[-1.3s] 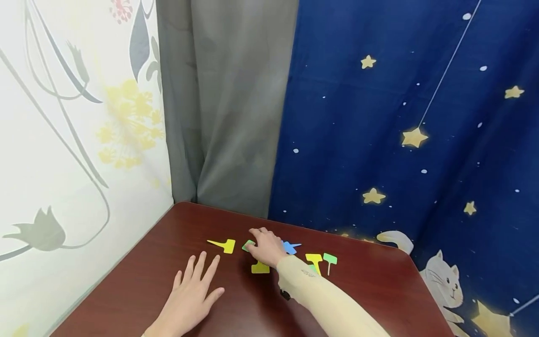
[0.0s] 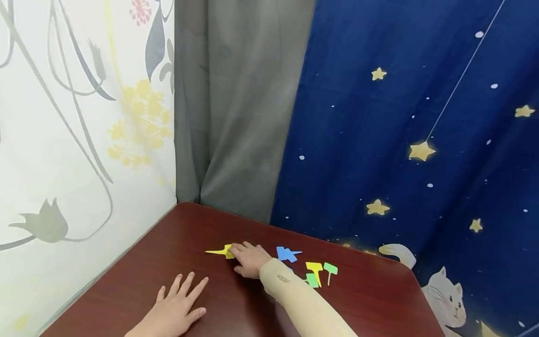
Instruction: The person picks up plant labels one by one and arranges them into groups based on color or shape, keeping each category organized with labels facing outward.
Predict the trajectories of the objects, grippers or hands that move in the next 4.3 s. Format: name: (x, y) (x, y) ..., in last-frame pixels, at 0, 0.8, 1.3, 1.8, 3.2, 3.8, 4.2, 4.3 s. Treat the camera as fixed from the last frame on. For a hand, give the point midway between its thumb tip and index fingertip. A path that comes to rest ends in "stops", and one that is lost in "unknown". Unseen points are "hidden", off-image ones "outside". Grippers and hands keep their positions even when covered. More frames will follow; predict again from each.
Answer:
yellow T-shaped plant label: (226, 252) (223, 251) (225, 250) (225, 248) (214, 261) (191, 268) (181, 273) (180, 274)
left hand: (201, 295) (198, 292) (194, 285) (193, 287) (179, 283) (168, 284) stops
right hand: (226, 258) (221, 256) (224, 250) (219, 256) (213, 260) (189, 267) (178, 274) (176, 274)

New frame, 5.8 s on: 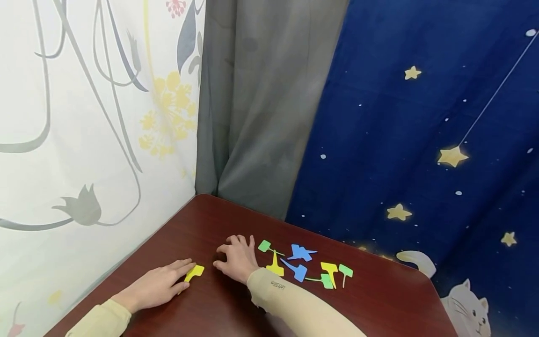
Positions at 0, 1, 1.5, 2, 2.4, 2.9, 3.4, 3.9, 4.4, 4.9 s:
right hand: (209, 258) (254, 251) (270, 261) (271, 261) (271, 259) (265, 258) (259, 262) (263, 271) (264, 264) (259, 268)

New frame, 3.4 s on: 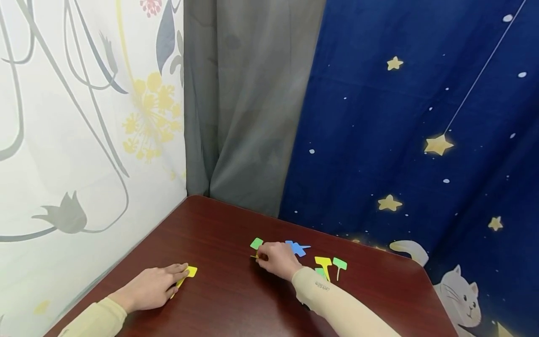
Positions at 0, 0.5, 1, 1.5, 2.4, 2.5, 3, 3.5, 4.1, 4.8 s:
yellow T-shaped plant label: (261, 256) (257, 264) (258, 264) (258, 265) (261, 263) (262, 263) (263, 265) (268, 264) (255, 268) (232, 272)
right hand: (252, 261) (256, 269) (257, 262) (252, 266) (255, 266) (256, 266) (259, 264) (265, 264) (253, 266) (229, 271)

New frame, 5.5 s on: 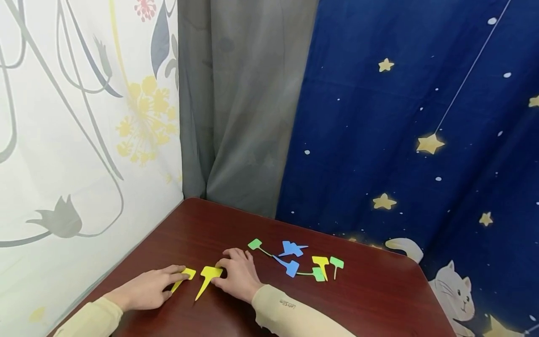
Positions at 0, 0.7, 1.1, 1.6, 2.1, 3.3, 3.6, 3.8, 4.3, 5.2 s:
yellow T-shaped plant label: (210, 275) (202, 284) (201, 283) (201, 283) (201, 283) (206, 283) stops
left hand: (175, 288) (177, 288) (176, 288) (176, 288) (183, 284) (194, 293) stops
right hand: (207, 276) (201, 285) (200, 285) (199, 285) (205, 280) (299, 263) (315, 261) (318, 262) (317, 265) (317, 268)

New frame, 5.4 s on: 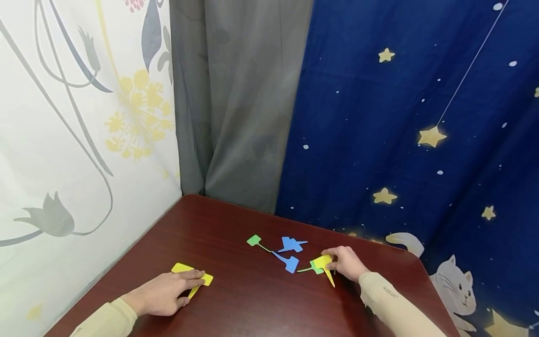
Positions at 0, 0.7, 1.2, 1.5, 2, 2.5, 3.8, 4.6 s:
yellow T-shaped plant label: (323, 263) (325, 265) (305, 267) (289, 269) (259, 272) (237, 276) (220, 285) (224, 286)
right hand: (320, 262) (323, 265) (303, 268) (287, 269) (257, 273) (235, 276) (218, 285) (254, 269)

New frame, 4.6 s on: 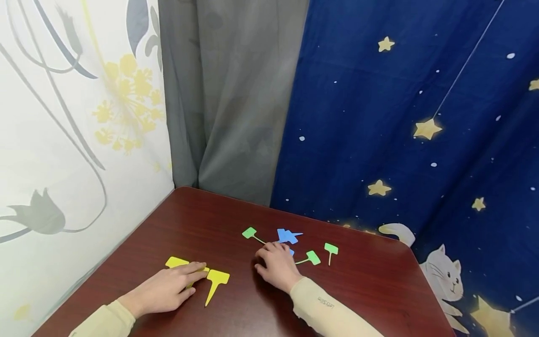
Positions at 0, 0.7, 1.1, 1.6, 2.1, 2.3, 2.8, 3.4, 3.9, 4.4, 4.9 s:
blue T-shaped plant label: (291, 253) (286, 254) (285, 254) (287, 255) (291, 257) (293, 257) (296, 258) (294, 256) (292, 258) (293, 261) (296, 264)
left hand: (195, 283) (210, 288) (210, 291) stops
right hand: (250, 262) (278, 256) (277, 257) (281, 257) (285, 258) (287, 258) (287, 256) (286, 259) (285, 256) (289, 256) (293, 258)

